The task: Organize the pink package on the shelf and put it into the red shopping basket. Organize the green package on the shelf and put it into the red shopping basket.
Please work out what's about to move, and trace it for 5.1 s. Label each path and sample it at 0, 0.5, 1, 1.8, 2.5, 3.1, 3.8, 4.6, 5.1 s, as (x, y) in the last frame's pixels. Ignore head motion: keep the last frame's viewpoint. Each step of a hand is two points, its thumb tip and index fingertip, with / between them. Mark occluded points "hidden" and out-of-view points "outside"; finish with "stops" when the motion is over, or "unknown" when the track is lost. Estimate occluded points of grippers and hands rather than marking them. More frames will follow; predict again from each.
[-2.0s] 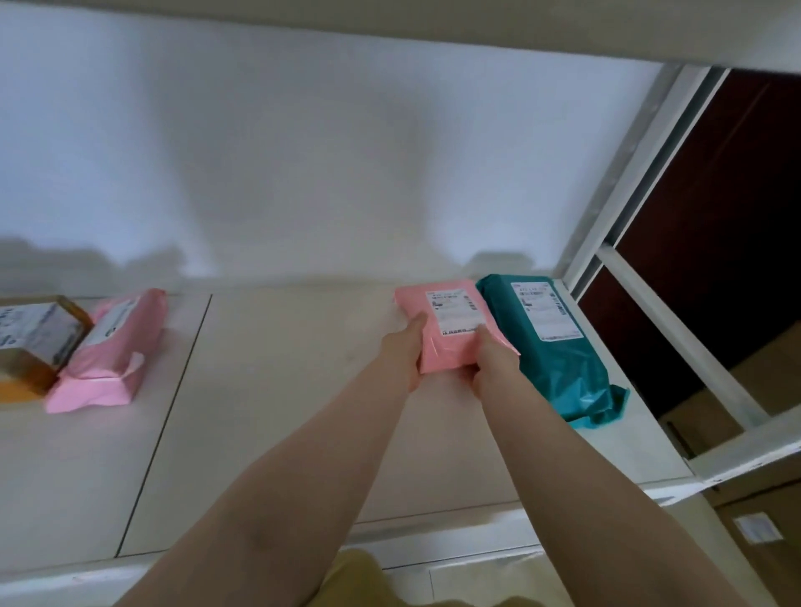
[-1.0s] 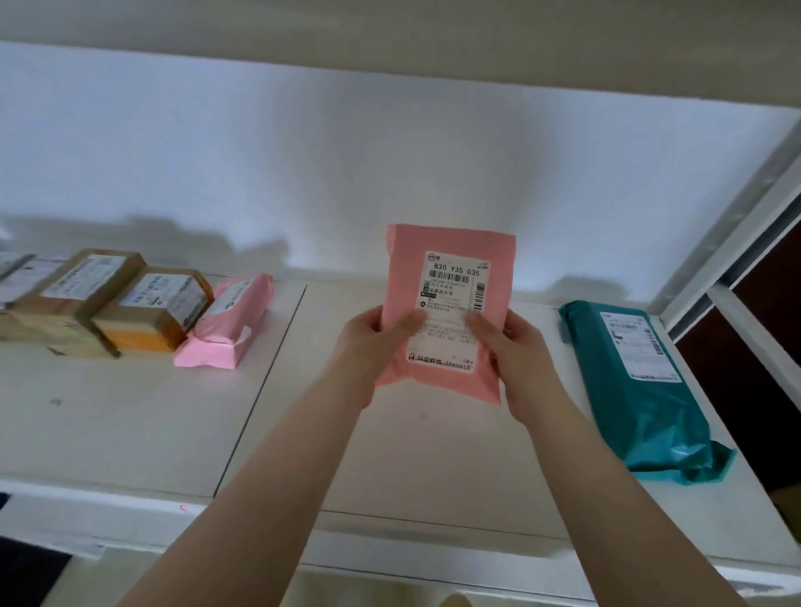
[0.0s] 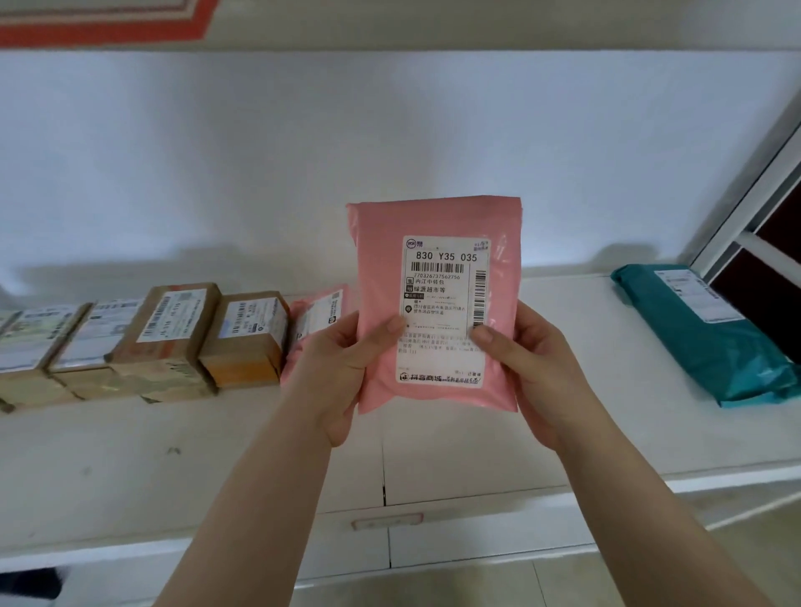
flat pink mailer bag: (438, 302) (445, 317) (412, 340) (406, 339) stops
teal green mailer bag: (703, 329) (703, 329) (703, 329) (703, 329) (703, 329) (703, 329) (703, 329) (703, 329) (685, 333)
left hand: (403, 329)/(407, 312) (428, 328)/(412, 330) (391, 364)/(387, 378) (386, 352)/(382, 373) (386, 343)/(381, 359) (377, 340)/(377, 368) (433, 356)/(429, 384) (703, 309)/(669, 343) (719, 304)/(677, 338)
right hand: (466, 336)/(464, 303) (483, 312)/(470, 311) (435, 342)/(433, 346) (427, 336)/(427, 343) (432, 332)/(431, 337) (433, 329)/(435, 336) (474, 329)/(493, 342) (766, 290)/(776, 300) (732, 320)/(730, 339)

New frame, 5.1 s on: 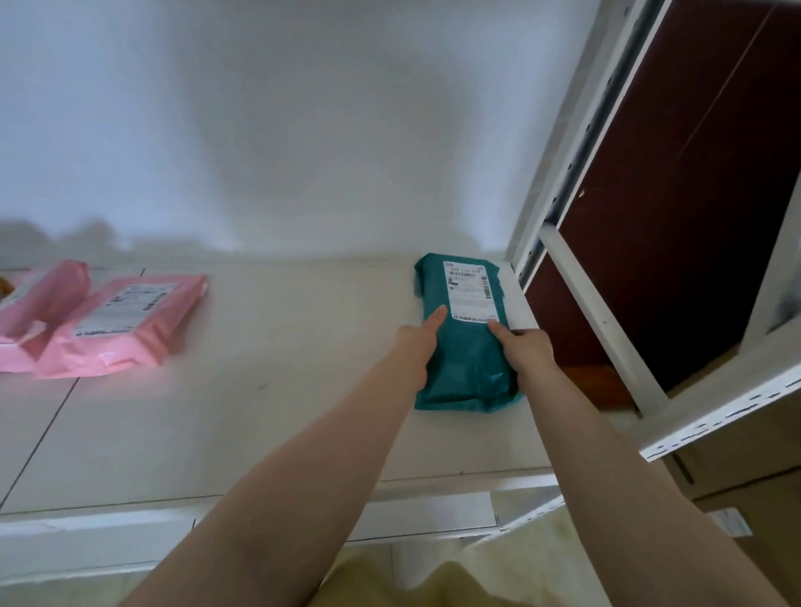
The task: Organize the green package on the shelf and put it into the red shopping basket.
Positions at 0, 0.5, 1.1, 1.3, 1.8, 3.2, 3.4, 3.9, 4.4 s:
teal green mailer bag: (466, 330) (364, 303) (194, 324) (169, 341) (179, 324) (246, 342) (288, 399) outside outside
left hand: (454, 302)/(439, 336) (333, 304)/(327, 305) (109, 338)/(125, 320) (60, 365)/(89, 332) (59, 366)/(99, 320) (155, 345)/(181, 325) (193, 403)/(222, 374) outside outside
right hand: (486, 320)/(495, 339) (388, 285)/(393, 295) (180, 321)/(213, 309) (146, 350)/(185, 325) (139, 356)/(199, 313) (224, 349)/(268, 339) (255, 433)/(301, 421) outside outside

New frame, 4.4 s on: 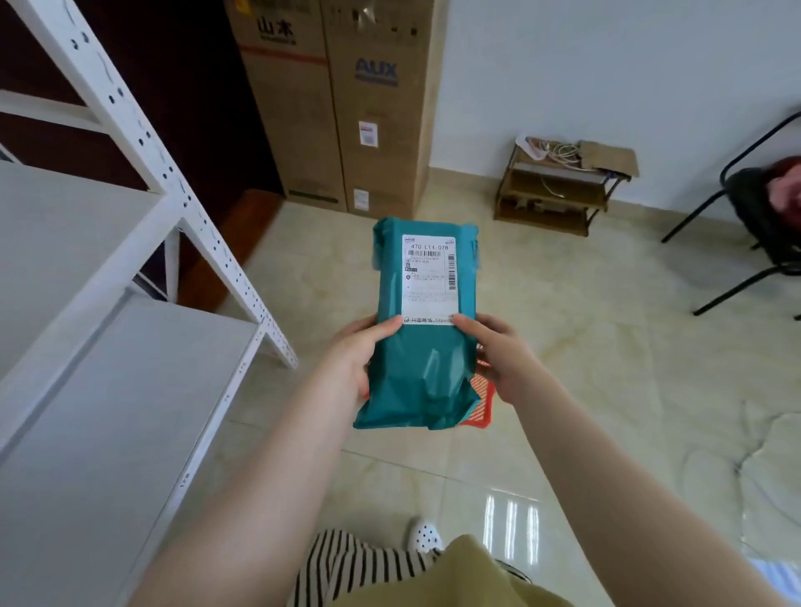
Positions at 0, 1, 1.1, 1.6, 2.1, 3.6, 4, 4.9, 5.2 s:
teal green mailer bag: (424, 323) (451, 338) (442, 347) (413, 377) (413, 369) (409, 388) stops
left hand: (407, 321)/(402, 316) (437, 335)/(433, 342) (430, 345)/(425, 353) (408, 378)/(403, 388) (394, 360)/(383, 366) (386, 387)/(378, 371) stops
right hand: (451, 319)/(455, 319) (462, 325)/(461, 321) (450, 332)/(453, 326) (435, 378)/(446, 382) (437, 382)/(439, 381) (420, 397)/(432, 387) (418, 394)/(430, 391) stops

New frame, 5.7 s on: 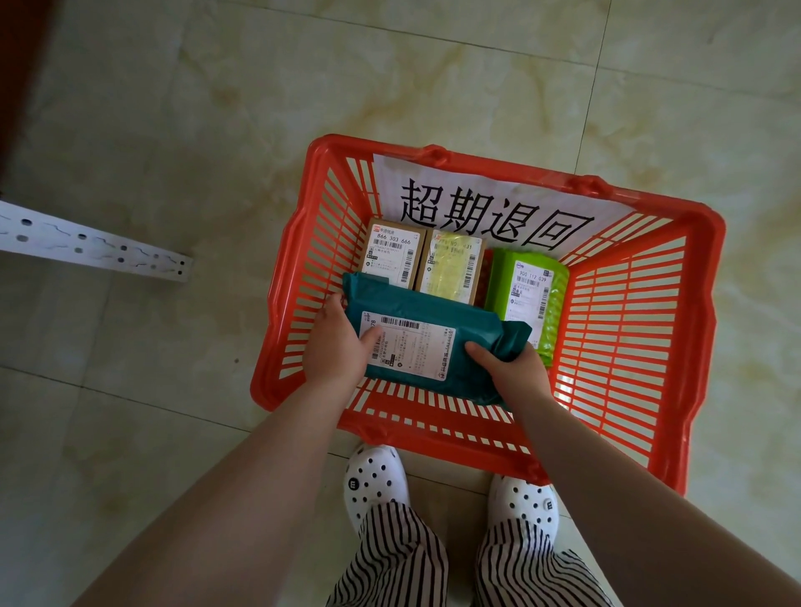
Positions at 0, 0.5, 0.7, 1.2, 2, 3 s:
teal green mailer bag: (429, 342) (432, 337) (462, 331) (535, 345) (544, 343) (537, 332)
left hand: (378, 323)/(345, 295) (383, 320)/(352, 297) (412, 300)/(381, 264) (527, 283)/(432, 261) (547, 315)/(504, 276) (529, 321)/(498, 293)
right hand: (468, 343)/(493, 338) (466, 340)/(488, 343) (499, 338)/(510, 347) (571, 362)/(560, 386) (576, 356)/(591, 346) (566, 351)/(584, 340)

